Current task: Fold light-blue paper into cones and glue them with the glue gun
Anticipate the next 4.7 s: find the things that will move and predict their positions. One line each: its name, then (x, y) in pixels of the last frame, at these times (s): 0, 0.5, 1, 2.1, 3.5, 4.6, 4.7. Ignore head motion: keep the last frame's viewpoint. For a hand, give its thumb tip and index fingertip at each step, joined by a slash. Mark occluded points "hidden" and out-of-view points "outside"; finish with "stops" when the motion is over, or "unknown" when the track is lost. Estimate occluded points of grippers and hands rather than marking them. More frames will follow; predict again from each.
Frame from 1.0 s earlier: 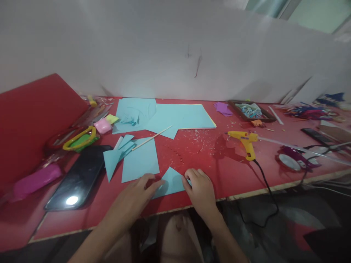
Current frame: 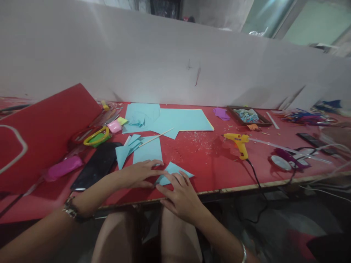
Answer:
folded light-blue paper triangle: (173, 171) (172, 175) (172, 175) (175, 180) (176, 157) (168, 165) (169, 164)
left hand: (152, 184)/(167, 174) (153, 184)/(167, 172) (154, 190)/(169, 169) (170, 182)/(173, 182) (133, 153)/(129, 156) (160, 161)/(148, 172) (160, 159)/(148, 171)
right hand: (160, 201)/(157, 186) (190, 191)/(184, 181) (195, 187)/(191, 174) (183, 182)/(182, 185) (190, 151)/(196, 163) (188, 151)/(188, 154) (192, 145)/(191, 148)

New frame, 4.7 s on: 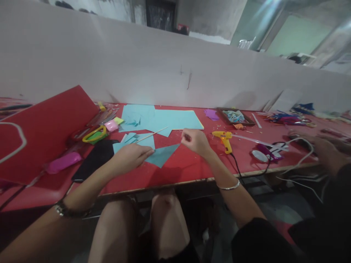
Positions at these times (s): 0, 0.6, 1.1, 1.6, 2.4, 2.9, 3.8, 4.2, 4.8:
folded light-blue paper triangle: (162, 156) (172, 148) (158, 130) (158, 130) (162, 134) (164, 125) (162, 124) (164, 124) (164, 127)
left hand: (154, 152)/(143, 162) (140, 144)/(142, 149) (159, 129)/(164, 125) (164, 130)/(163, 128) (156, 131)/(153, 136) (153, 125)/(155, 133) (163, 128)/(163, 134) (164, 129)/(164, 136) (163, 133)/(162, 137)
right hand: (182, 140)/(181, 143) (178, 141)/(182, 149) (163, 129)/(160, 134) (162, 131)/(163, 133) (174, 133)/(169, 126) (171, 126)/(173, 131) (167, 129)/(166, 132) (166, 129)/(167, 136) (164, 132)/(165, 135)

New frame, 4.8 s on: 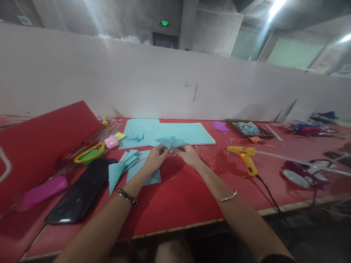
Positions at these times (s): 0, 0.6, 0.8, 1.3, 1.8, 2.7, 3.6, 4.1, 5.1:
left hand: (170, 149)/(169, 154) (170, 152)/(168, 154) (173, 153)/(168, 155) (172, 151)/(170, 155) (174, 150)/(173, 154) (170, 151)/(170, 155) (173, 149)/(168, 158) (173, 148)/(167, 157) (170, 146)/(169, 162)
right hand: (171, 149)/(172, 152) (172, 150)/(170, 150) (170, 152)/(168, 152) (168, 155)/(166, 154) (175, 145)/(173, 146) (173, 147)/(172, 145) stops

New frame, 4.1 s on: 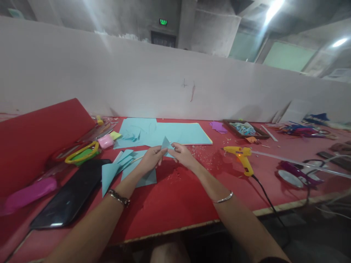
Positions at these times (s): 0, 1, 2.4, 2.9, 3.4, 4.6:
folded light-blue paper triangle: (166, 145) (166, 143) (164, 145) (161, 147) (161, 149) (158, 156)
left hand: (169, 148)/(163, 158) (166, 147)/(165, 163) (168, 147)/(160, 164) (167, 147)/(162, 155) (171, 151)/(165, 158) (161, 144)/(162, 138)
right hand: (167, 149)/(169, 151) (168, 148)/(169, 153) (168, 145)/(168, 154) (166, 148)/(168, 154) (169, 147)/(171, 149) (166, 158)/(159, 152)

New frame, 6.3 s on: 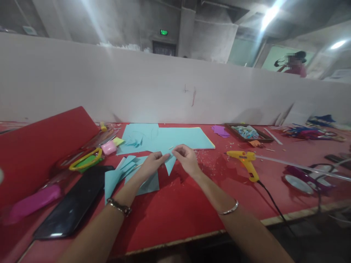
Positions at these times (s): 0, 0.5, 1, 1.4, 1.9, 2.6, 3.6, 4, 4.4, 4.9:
folded light-blue paper triangle: (169, 161) (168, 159) (167, 158) (162, 155) (165, 149) (164, 149) (168, 160) (171, 163) (174, 161) (169, 155)
left hand: (171, 155)/(164, 163) (171, 157)/(161, 162) (171, 157)/(168, 158) (164, 152)/(162, 158) (166, 156)/(169, 163) (170, 156)/(165, 165) (170, 162)/(161, 171) (172, 165)/(164, 175) (173, 162)/(167, 173) (168, 153)/(161, 167)
right hand: (173, 151)/(174, 152) (170, 151)/(174, 161) (171, 153)/(172, 158) (169, 158)/(164, 156) (170, 152)/(171, 156) (169, 154)/(168, 153) (167, 158)/(171, 160) (166, 157)/(171, 160) (169, 153)/(171, 158) (165, 159)/(167, 165)

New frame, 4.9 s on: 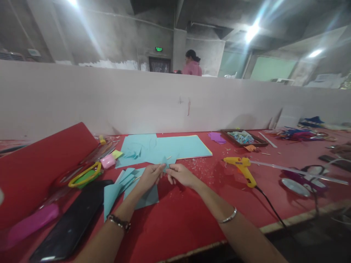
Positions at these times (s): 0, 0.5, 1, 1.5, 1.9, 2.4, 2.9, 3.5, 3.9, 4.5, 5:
folded light-blue paper triangle: (167, 167) (162, 171) (164, 165) (166, 162) (168, 159) (171, 164) stops
light-blue paper square: (143, 193) (143, 193) (143, 193) (143, 193) (138, 192) (147, 197) (150, 213) (161, 183) (180, 191) (183, 205) (178, 205)
thin wooden stick: (154, 165) (154, 165) (152, 169) (150, 171) (149, 173) (154, 172) (160, 176) (149, 167) stops
left hand: (166, 163)/(160, 178) (168, 165)/(161, 176) (165, 164)/(165, 165) (158, 164)/(158, 160) (173, 185)/(171, 175) (155, 232)/(156, 200) (142, 250)/(158, 233) (151, 213)/(162, 197) (154, 209)/(155, 188) (177, 226)/(179, 198) (179, 226)/(175, 190)
right hand: (164, 169)/(167, 176) (166, 175)/(166, 181) (168, 169)/(170, 177) (172, 165)/(173, 173) (173, 165)/(173, 174) (176, 169)/(181, 178) (167, 250)/(156, 216) (179, 175)/(174, 176) (203, 198)/(192, 199) (199, 208)/(199, 214) (185, 197)/(188, 202)

